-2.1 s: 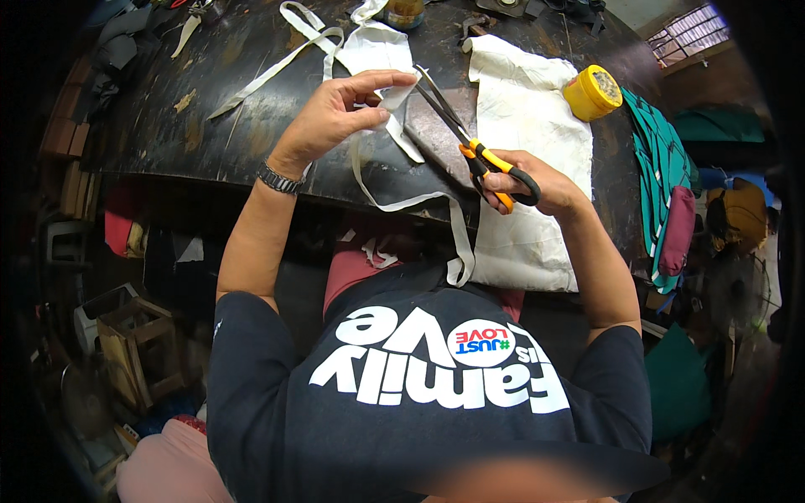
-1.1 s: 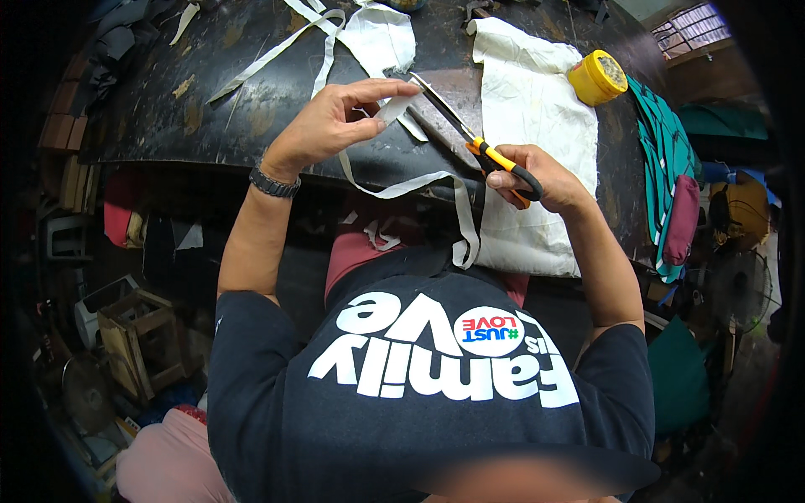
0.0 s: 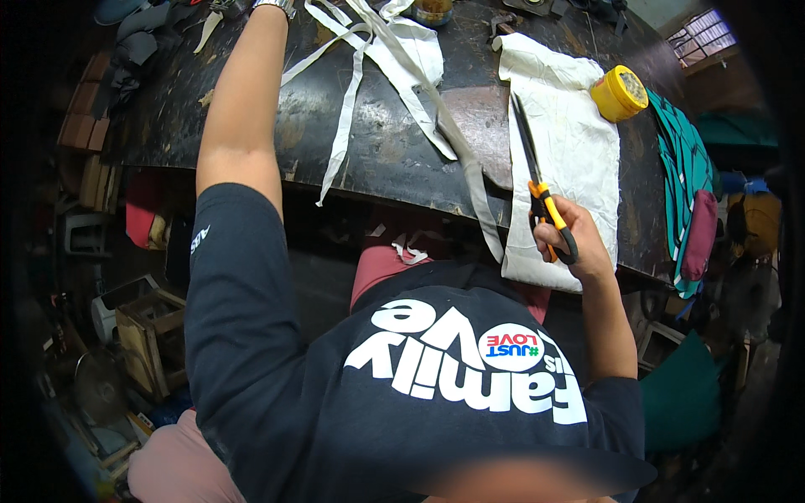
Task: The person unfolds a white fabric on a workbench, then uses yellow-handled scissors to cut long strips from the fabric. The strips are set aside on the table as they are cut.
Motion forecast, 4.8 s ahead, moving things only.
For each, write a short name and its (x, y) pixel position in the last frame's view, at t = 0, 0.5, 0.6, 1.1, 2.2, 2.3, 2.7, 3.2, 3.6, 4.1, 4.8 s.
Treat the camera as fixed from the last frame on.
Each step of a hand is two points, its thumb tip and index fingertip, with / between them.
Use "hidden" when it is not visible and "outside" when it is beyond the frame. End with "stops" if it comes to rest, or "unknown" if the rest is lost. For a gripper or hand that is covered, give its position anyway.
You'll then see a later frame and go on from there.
yellow-handled scissors: (538, 189) (581, 223) (575, 225) (571, 242) (577, 268) (576, 269) (575, 302) (566, 302) (566, 312) (550, 329) (551, 319)
large white fabric sheet: (563, 151) (563, 151) (563, 151) (563, 151) (599, 212) (602, 215) (602, 219) (605, 226) (612, 233) (596, 237) (598, 248)
long white fabric strip: (434, 98) (348, 93) (354, 98) stops
left hand: outside outside outside (510, 209)/(529, 179) (542, 215)/(555, 167) (534, 244)/(555, 204) (549, 254)/(563, 220) (561, 216)/(574, 215) (550, 248)/(550, 239) (517, 259)/(528, 234) (546, 279)/(556, 221)
right hand: (531, 228)/(537, 222) (568, 251)/(568, 247) (563, 255)/(567, 253) (561, 272)/(560, 269) (565, 284)/(561, 293) (561, 284)/(558, 294) (566, 325)/(560, 323) (555, 324)/(551, 322) (554, 336)/(550, 332) (545, 356)/(542, 350) (542, 346)/(537, 342)

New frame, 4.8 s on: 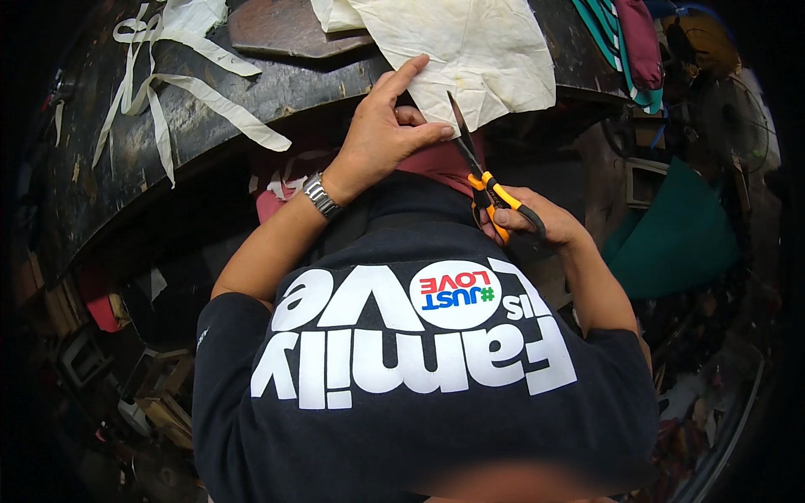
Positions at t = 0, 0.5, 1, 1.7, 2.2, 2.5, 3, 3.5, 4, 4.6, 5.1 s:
yellow-handled scissors: (483, 180) (483, 185) (472, 166) (468, 160) (461, 155) (463, 162) (466, 167) (467, 170) (466, 174) (450, 149) (444, 128)
large white fabric sheet: (459, 43) (461, 48) (461, 47) (453, 40) (455, 39) (452, 39) (452, 43) (454, 46) (454, 48) (444, 38) (424, 14)
left hand: (446, 133)/(425, 63) (451, 140)/(433, 63) (452, 151)/(417, 57) (432, 113)/(402, 42) (438, 133)/(410, 47) (420, 101)/(398, 35) (445, 141)/(415, 57) (438, 136)/(407, 47) (437, 135)/(412, 61) (421, 117)/(387, 48) (405, 91)/(382, 37)
right hand: (485, 216)/(482, 215) (477, 218)/(478, 218) (472, 200)/(477, 208) (467, 194)/(474, 204) (459, 188)/(471, 203) (461, 195)/(470, 207) (464, 202)/(473, 214) (467, 206)/(474, 213) (462, 206)/(472, 221) (451, 171)/(466, 201) (448, 145)/(465, 186)

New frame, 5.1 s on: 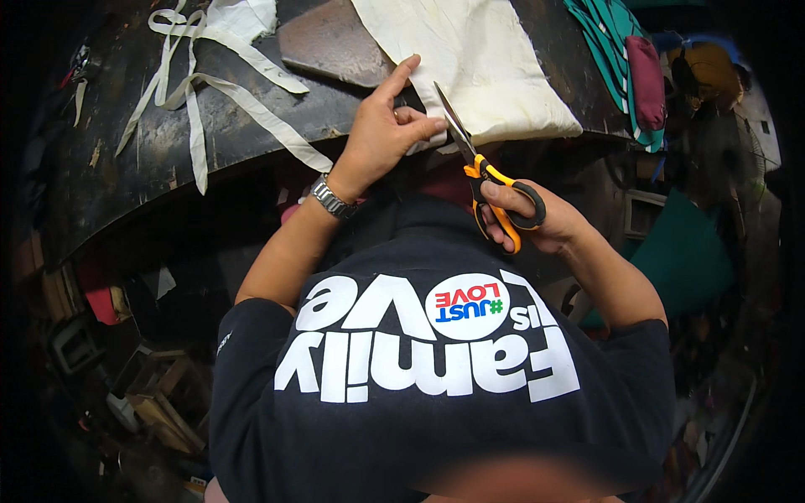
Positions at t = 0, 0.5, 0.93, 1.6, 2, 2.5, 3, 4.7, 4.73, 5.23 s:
yellow-handled scissors: (475, 166) (464, 151) (443, 124) (424, 97) (418, 98) (414, 93) (417, 100) (416, 112) (415, 109) (401, 81)
large white fabric sheet: (468, 60) (456, 55) (453, 49) (453, 41) (449, 41) (446, 44) (447, 49) (447, 49) (447, 47) (442, 36)
left hand: (442, 128)/(422, 72) (440, 132)/(411, 66) (422, 104)/(395, 46) (403, 81)/(376, 33) (401, 83)/(376, 32) (401, 86)/(372, 30) (404, 90)/(375, 32) (392, 64)/(367, 21) (388, 55)/(365, 15) (385, 65)/(360, 20)
right hand: (480, 182)/(489, 217) (467, 169)/(477, 200) (449, 127)/(454, 168) (430, 101)/(438, 142) (428, 99)/(429, 142) (425, 94)/(424, 149) (428, 103)/(421, 159) (418, 125)/(433, 165) (417, 123)/(434, 163) (409, 87)/(412, 124)

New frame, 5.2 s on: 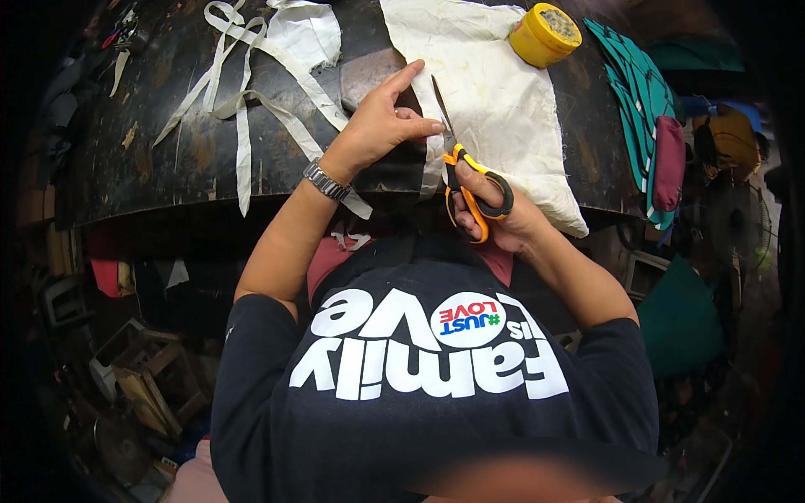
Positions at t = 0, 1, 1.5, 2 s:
yellow-handled scissors: (453, 153) (445, 127) (431, 102) (435, 100)
large white fabric sheet: (496, 111) (492, 100) (488, 88) (485, 84)
left hand: (439, 131)/(421, 73) (427, 92)/(417, 48) (417, 79)/(400, 34) (408, 49)/(395, 23)
right hand: (460, 164)/(454, 194) (447, 132)/(448, 162) (439, 90)/(435, 133) (433, 102)/(439, 136)

